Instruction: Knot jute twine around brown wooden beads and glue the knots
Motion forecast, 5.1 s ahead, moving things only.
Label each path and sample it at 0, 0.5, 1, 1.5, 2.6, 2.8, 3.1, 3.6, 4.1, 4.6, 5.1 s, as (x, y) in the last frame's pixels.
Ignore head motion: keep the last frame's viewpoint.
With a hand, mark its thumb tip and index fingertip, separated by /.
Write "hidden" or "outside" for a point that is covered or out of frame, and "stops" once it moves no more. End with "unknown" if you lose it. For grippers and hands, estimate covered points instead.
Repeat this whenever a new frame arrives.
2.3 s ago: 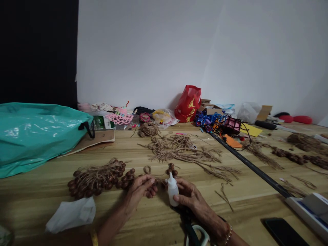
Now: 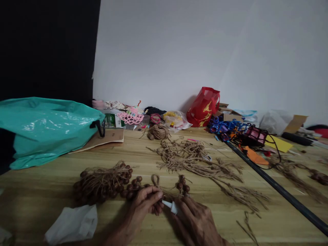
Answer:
jute twine piece with brown wooden beads: (160, 202) (160, 202) (160, 202) (160, 201) (161, 197) (160, 198) (161, 199) (160, 198) (161, 197) stops
left hand: (165, 193)/(162, 197) (164, 193)/(163, 199) (164, 192)/(161, 197) (165, 192)/(162, 197) (163, 203)/(163, 198) (161, 204)/(163, 199) (160, 203)/(164, 199) (161, 203)/(164, 199) (160, 202)/(163, 198) (161, 199)/(162, 196) (163, 194)/(161, 193)
right hand: (177, 217)/(171, 206) (177, 214)/(173, 211) (178, 213)/(174, 206) (177, 214)/(174, 212) (178, 214)/(175, 207) (177, 215)/(174, 207) (177, 214)/(174, 208) (178, 215)/(174, 207) (178, 213)/(176, 208) (178, 212)/(174, 204) (180, 214)/(176, 204)

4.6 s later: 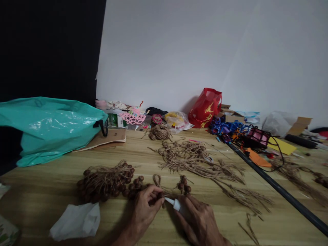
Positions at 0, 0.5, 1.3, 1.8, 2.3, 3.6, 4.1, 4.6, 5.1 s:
small white glue bottle: (180, 207) (181, 207) (172, 241) hidden hidden hidden hidden outside outside
left hand: (162, 199)/(163, 196) (164, 193)/(162, 192) (166, 196)/(164, 194) (169, 198)/(166, 199) (166, 197)/(166, 197) (169, 204)/(164, 196) (168, 204)/(163, 193) (168, 199)/(165, 194) (168, 199)/(167, 196)
right hand: (179, 212)/(175, 204) (181, 214)/(178, 204) outside/(163, 238) unknown

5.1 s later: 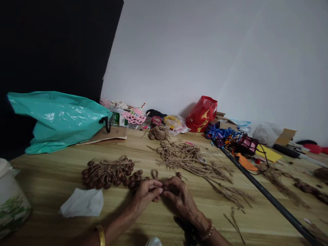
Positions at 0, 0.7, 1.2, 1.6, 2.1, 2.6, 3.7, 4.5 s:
left hand: (164, 189)/(163, 187) (162, 190)/(161, 189) (162, 187)/(159, 192) (160, 181)/(157, 195) (159, 182)/(156, 189) (156, 185)/(156, 185) (155, 185)/(155, 187) (161, 182)/(155, 191)

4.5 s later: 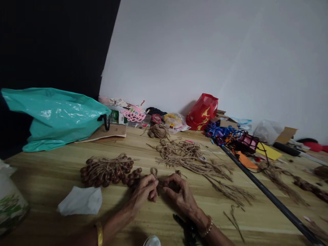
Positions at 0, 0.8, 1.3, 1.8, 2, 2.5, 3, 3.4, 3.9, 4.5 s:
left hand: (160, 180)/(154, 189) (160, 181)/(157, 186) (158, 184)/(156, 185) (162, 180)/(156, 192) (164, 184)/(157, 186) (164, 190)/(160, 182) (164, 191)/(160, 181) (163, 189)/(161, 190) stops
right hand: (165, 189)/(166, 186) (165, 189)/(166, 186) (165, 189)/(165, 186) (165, 189)/(166, 186) (164, 189)/(165, 187) (161, 193)/(160, 189) stops

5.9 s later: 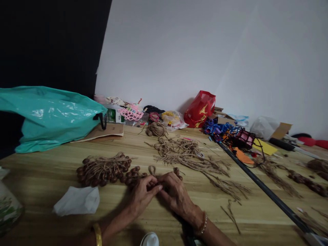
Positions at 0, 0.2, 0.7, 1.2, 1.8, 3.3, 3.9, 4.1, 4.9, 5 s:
left hand: (161, 187)/(159, 189) (161, 186)/(160, 186) (160, 188)/(159, 182) (160, 188)/(159, 180) (160, 188)/(159, 181) (160, 189)/(159, 181) (160, 188)/(159, 180) (160, 182)/(158, 180) (161, 182)/(157, 184) (161, 181)/(156, 184)

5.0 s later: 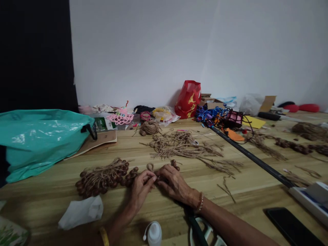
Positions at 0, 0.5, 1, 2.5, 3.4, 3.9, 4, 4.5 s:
left hand: (158, 176)/(155, 180) (157, 176)/(155, 183) (154, 181)/(155, 185) (159, 179)/(157, 186) (160, 180)/(157, 186) (160, 181)/(157, 185) (160, 181)/(158, 185) (159, 183)/(155, 187)

